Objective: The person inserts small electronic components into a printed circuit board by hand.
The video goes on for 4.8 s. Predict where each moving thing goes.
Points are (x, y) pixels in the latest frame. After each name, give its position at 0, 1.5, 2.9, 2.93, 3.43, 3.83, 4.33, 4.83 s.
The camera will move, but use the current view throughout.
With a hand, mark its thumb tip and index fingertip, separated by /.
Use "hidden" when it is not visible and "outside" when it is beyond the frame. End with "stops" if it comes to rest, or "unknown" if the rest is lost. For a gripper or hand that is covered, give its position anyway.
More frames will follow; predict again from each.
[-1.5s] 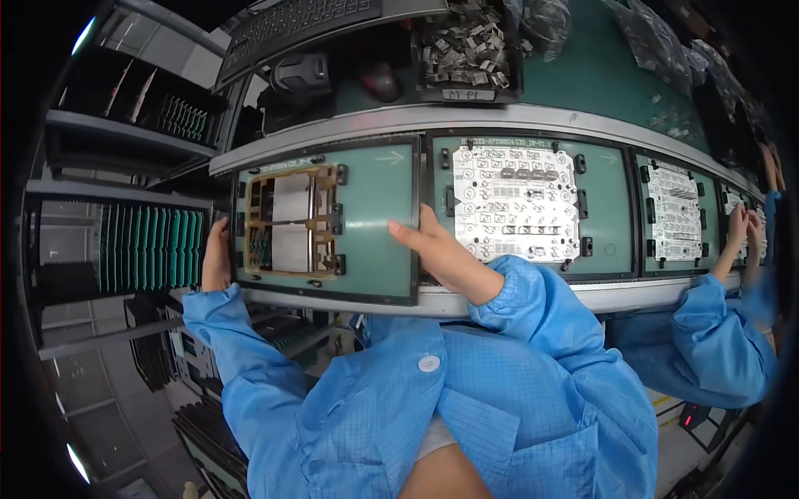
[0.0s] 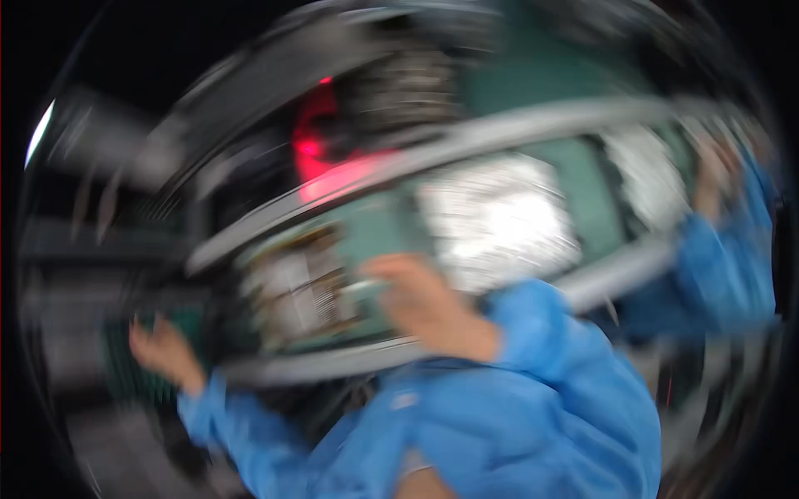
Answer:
white printed circuit board: hidden (316, 272) (322, 270) (322, 270) (326, 268) (332, 269) stops
left hand: (163, 309)/(145, 310) (248, 301)/(260, 295) (284, 318)/(274, 307) (289, 317)/(278, 305) (354, 322)/(341, 283) (355, 327)/(342, 290) (355, 325)/(342, 288) (355, 304)/(337, 265)
right hand: (389, 297)/(372, 267) (377, 298)/(366, 248) (376, 283)/(370, 239) (375, 284)/(369, 240) (393, 272)/(368, 248) (375, 239)/(357, 233) (339, 202)/(335, 193) (359, 198)/(344, 200)

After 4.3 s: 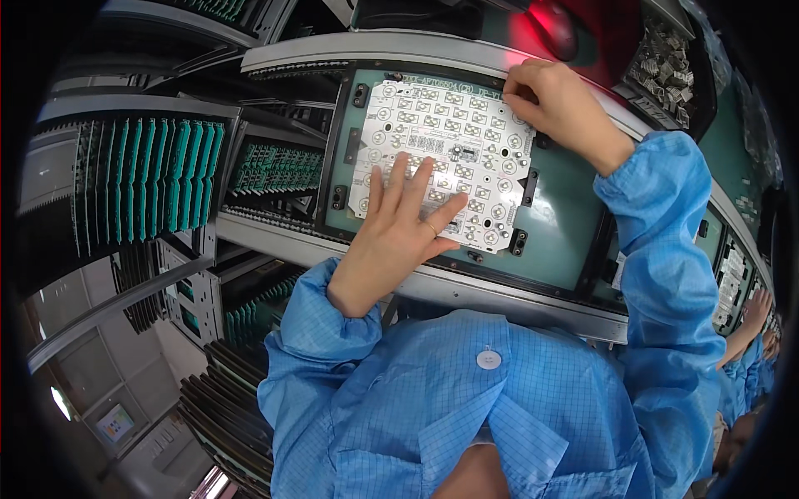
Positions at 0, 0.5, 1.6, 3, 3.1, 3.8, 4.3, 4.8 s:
left hand: (450, 248)/(465, 198) (476, 229)/(485, 171) (483, 221)/(492, 159) (388, 240)/(381, 226) (393, 239)/(384, 225) (486, 260)/(495, 253) (364, 175)/(347, 177) (377, 173)/(346, 163)
right hand: (514, 95)/(515, 83) (559, 115)/(537, 102) (554, 111)/(517, 98) (505, 213)/(461, 203) (507, 216)/(462, 206) (573, 176)/(530, 144) (669, 75)/(668, 36) (684, 62)/(680, 51)

